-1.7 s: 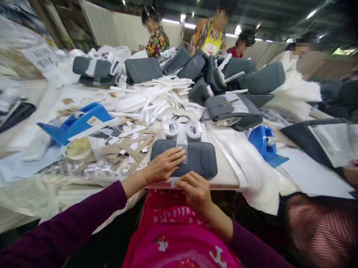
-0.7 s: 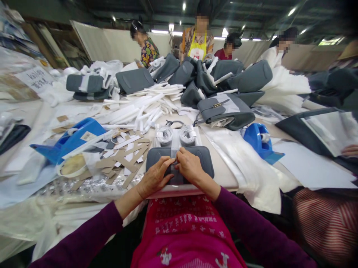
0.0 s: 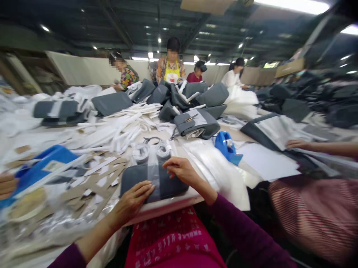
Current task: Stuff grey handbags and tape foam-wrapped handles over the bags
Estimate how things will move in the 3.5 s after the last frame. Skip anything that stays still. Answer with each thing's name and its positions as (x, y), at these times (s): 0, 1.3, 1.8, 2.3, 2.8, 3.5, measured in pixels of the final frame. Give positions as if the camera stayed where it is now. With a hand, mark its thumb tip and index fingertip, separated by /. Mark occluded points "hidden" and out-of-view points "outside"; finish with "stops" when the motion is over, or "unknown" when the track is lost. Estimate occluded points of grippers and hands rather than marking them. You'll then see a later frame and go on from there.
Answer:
left hand: (145, 195)/(157, 189) (141, 193)/(154, 189) (143, 197)/(152, 193) (142, 199)/(154, 192) (142, 198)/(155, 192) (134, 186)/(140, 174)
right hand: (169, 167)/(164, 167) (247, 164)/(246, 167) (167, 186)/(169, 192) (147, 183)/(150, 183) (146, 179)/(148, 178) (170, 159)/(177, 151)

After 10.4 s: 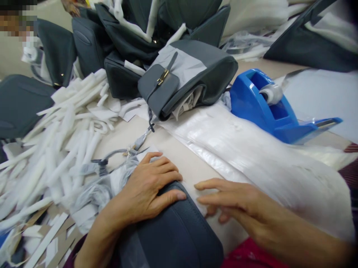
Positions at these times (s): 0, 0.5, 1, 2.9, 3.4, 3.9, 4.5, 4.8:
grey handbag with wrapped handles: (165, 232) outside outside hidden hidden hidden outside outside
white foam sheet: hidden hidden hidden hidden (4, 171) outside outside outside
left hand: (187, 194)/(184, 185) (176, 196)/(177, 195) outside unknown

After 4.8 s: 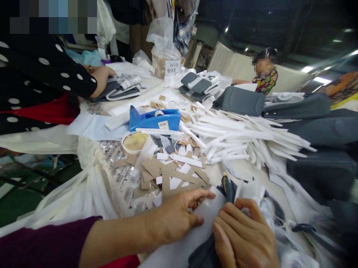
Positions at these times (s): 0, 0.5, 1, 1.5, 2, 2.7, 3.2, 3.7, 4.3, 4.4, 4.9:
grey handbag with wrapped handles: (215, 246) outside (193, 259) (199, 259) (200, 256) (194, 251) (197, 252) (199, 252) (202, 250) (203, 250) (211, 231)
white foam sheet: (190, 234) (167, 248) (168, 233) (187, 224) (187, 222) (185, 213) (186, 212) (186, 208) (185, 204) (186, 204) (191, 215)
left hand: (209, 227)/(216, 198) (159, 236)/(195, 237) (143, 259)/(181, 266) (183, 230)/(181, 234) (184, 244)/(179, 234) (177, 235)/(182, 216) (173, 236)/(175, 245) (183, 233)/(187, 232) (192, 255)/(201, 238) (195, 263)/(203, 246) (185, 224)/(192, 196)
right hand: (218, 221)/(221, 248) (198, 212)/(201, 234) (195, 213)/(204, 235) (202, 213)/(209, 237) (202, 213)/(201, 222) (198, 210)/(202, 220) (200, 211)/(204, 221) (199, 210)/(203, 221) (200, 209)/(205, 223) (197, 213)/(201, 223) (202, 226)/(209, 240)

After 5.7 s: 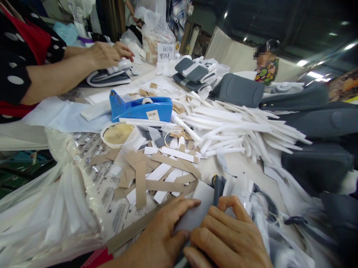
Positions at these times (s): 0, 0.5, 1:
grey handbag with wrapped handles: (207, 246) (201, 252) outside
right hand: (193, 235)/(200, 255) (190, 233)/(198, 252) (198, 224)/(189, 228)

